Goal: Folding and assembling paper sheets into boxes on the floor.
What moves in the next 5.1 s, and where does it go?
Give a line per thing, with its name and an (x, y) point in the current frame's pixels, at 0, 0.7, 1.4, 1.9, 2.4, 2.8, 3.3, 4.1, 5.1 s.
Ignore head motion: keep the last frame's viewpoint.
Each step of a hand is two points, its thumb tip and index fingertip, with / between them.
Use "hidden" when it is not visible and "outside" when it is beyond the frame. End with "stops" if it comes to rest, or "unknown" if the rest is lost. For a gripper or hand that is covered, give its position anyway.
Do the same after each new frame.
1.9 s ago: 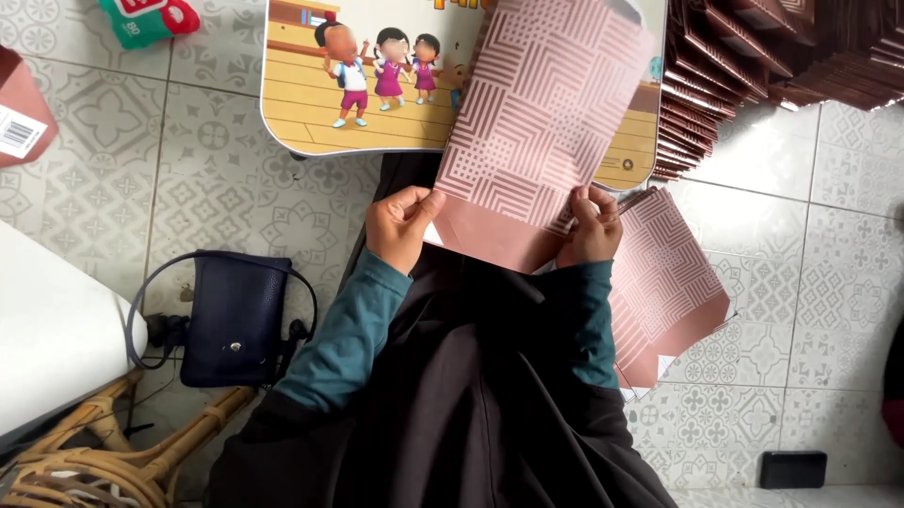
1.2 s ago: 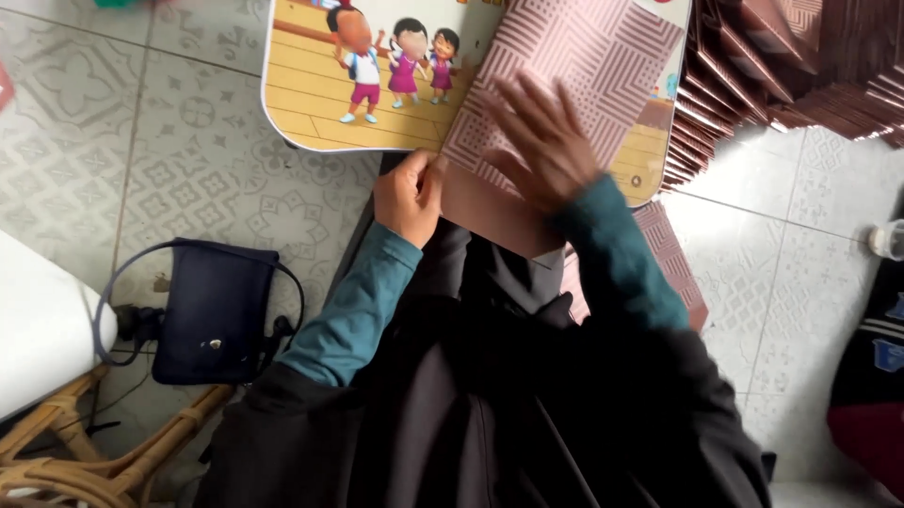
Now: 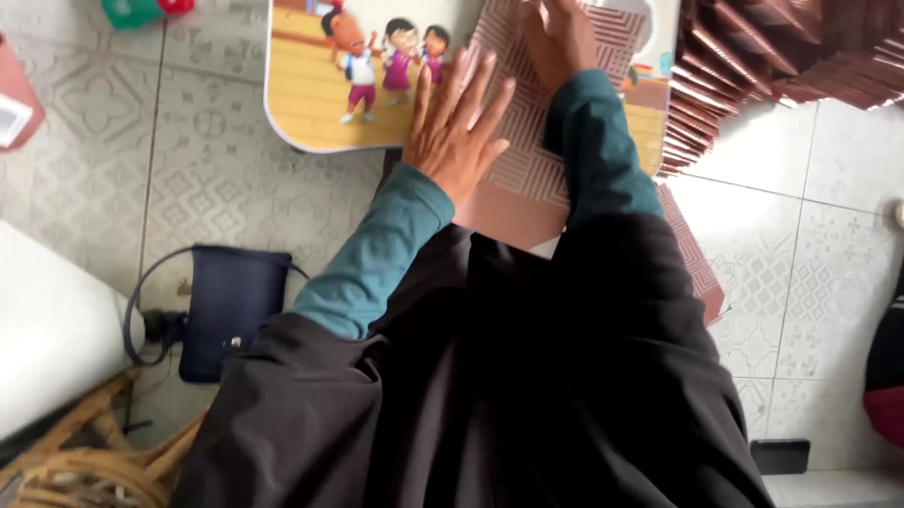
pink patterned paper bag: (544, 113) (533, 104) (547, 90) (496, 76) (492, 52) (485, 41) (470, 47) (474, 52) (505, 37)
left hand: (501, 140)/(504, 79) (498, 130)/(503, 71) (485, 124)/(487, 65) (436, 121)/(429, 108) (386, 75)/(383, 61) (414, 81)/(414, 50) (434, 129)/(400, 53) (432, 125)/(415, 59) unknown

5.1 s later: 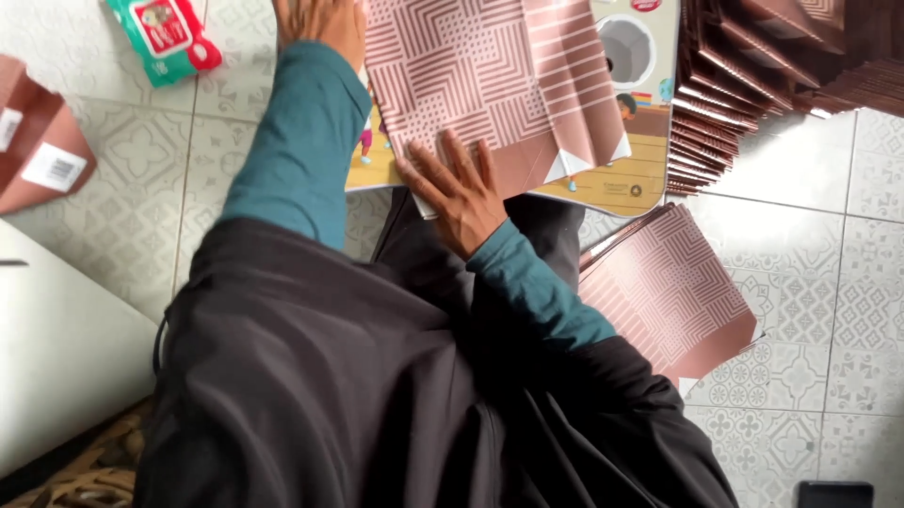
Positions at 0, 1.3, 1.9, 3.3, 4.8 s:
pink patterned paper bag: (480, 63) (449, 83) (445, 67) (457, 49) (449, 88)
right hand: (427, 202)/(400, 161) (454, 70)/(454, 19) (454, 67)/(457, 15) (352, 44)/(335, 10) (530, 18)/outside

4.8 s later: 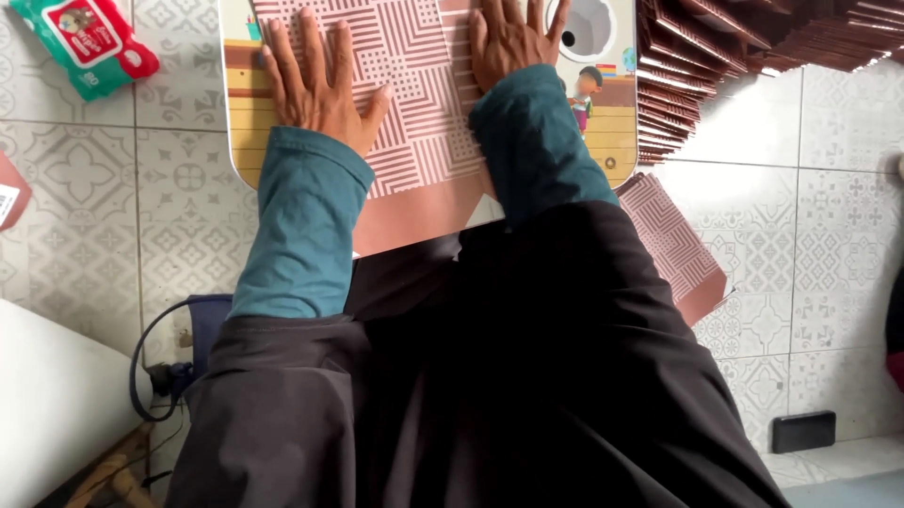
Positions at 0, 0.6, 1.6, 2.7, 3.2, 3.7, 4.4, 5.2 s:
pink patterned paper bag: (403, 99) (400, 113) (411, 89) (398, 81) (391, 88) (412, 109) (435, 101) (429, 88)
left hand: (387, 91)/(340, 25) (390, 105)/(367, 42) (445, 127)/(441, 62) (295, 90)/(264, 59) (320, 128)/(260, 80) (360, 151)/(316, 90) (384, 118)/(370, 93) (363, 96)/(349, 43)
right hand: (476, 19)/outside (499, 98)/(501, 52) (536, 196)/(535, 157) (556, 149)/(559, 114) (533, 65)/(523, 43) (488, 86)/(517, 93) (499, 91)/(511, 92) (517, 78)/(532, 37)

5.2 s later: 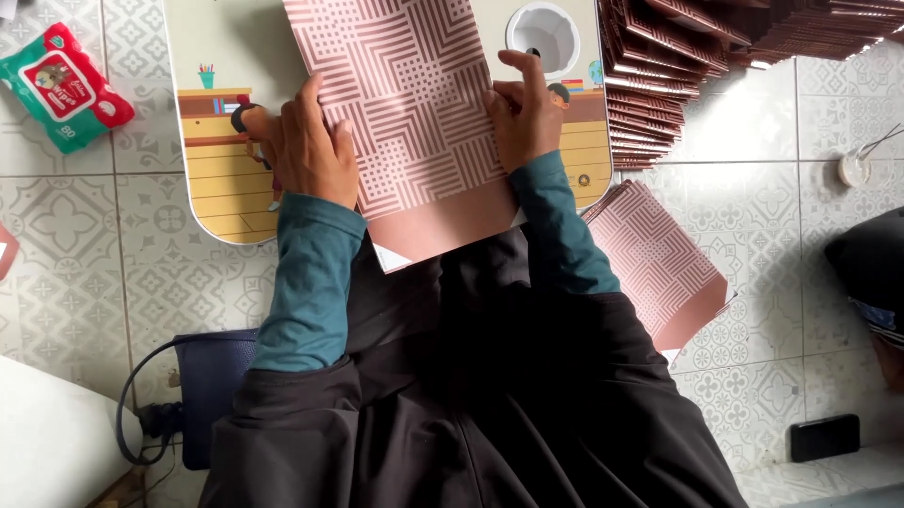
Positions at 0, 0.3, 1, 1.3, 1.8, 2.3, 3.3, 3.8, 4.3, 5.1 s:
pink patterned paper bag: (405, 116) (399, 115) (367, 118) (370, 116) (409, 116) (443, 121) (356, 140) (113, 375) (97, 330) outside
left hand: (342, 128)/(321, 80) (357, 122)/(341, 79) (392, 153)/(356, 80) (399, 150)/(362, 82) (408, 153)/(373, 78) (371, 207)/(395, 180) (404, 207)/(406, 201) (227, 149)/(204, 121) (310, 253)/(248, 195) (5, 245)/outside
right hand: (493, 98)/(504, 58) (460, 102)/(443, 66) (438, 102)/(439, 43) (440, 96)/(442, 46) (494, 226)/(502, 156) (517, 190)/(495, 159) (519, 181)/(481, 164) (536, 186)/(533, 171) (466, 243)/(449, 185) (106, 145)/(51, 107)

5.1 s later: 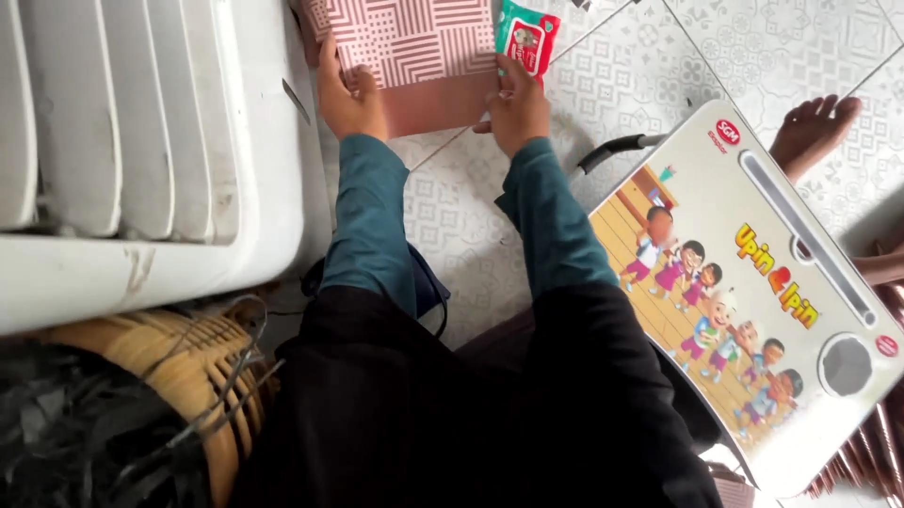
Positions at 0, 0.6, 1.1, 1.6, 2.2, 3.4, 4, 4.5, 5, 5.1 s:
pink patterned paper bag: (412, 35) (362, 46) (362, 46) hidden hidden hidden hidden hidden hidden hidden
pink patterned paper bag: (727, 490) (727, 490) (727, 490) (727, 490) outside outside (651, 499) outside outside outside
left hand: (362, 80)/(331, 34) (332, 98)/(306, 69) (629, 220)/(648, 181) (695, 496)/(734, 499) (611, 465)/(648, 439) (615, 455)/(642, 435) (657, 444)/(661, 440) outside/(699, 496) outside outside
right hand: (497, 102)/(500, 55) (442, 142)/(440, 118) (668, 312)/(677, 271) outside outside outside outside outside outside outside

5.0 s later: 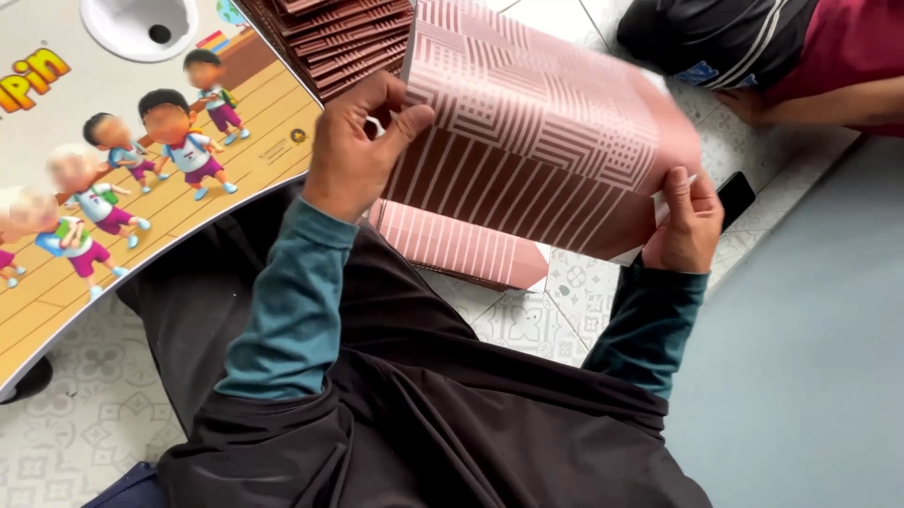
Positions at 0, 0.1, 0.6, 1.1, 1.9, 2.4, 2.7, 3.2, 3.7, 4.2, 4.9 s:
pink patterned paper bag: (537, 134) (522, 113) (89, 53) (110, 156) (126, 168) (132, 166) (126, 177) (135, 161) (98, 179) (137, 215) (158, 207)
left hand: (432, 118)/(415, 119) (394, 103)/(374, 105) outside (30, 281)/outside (161, 249)/(108, 209) (161, 251)/(116, 208) (84, 285)/(42, 239) (83, 297)/(39, 254) (171, 219)/(121, 172) (211, 250)/(153, 218) (220, 259)/(167, 226)
right hand: (677, 174)/(671, 159) (675, 157)/(672, 132) outside (254, 95)/(269, 86) (213, 215)/(194, 201) (174, 268)/(158, 244) (280, 188)/(284, 165) (268, 187)/(246, 161) (190, 281)/(167, 276) (110, 228)/(68, 183) outside

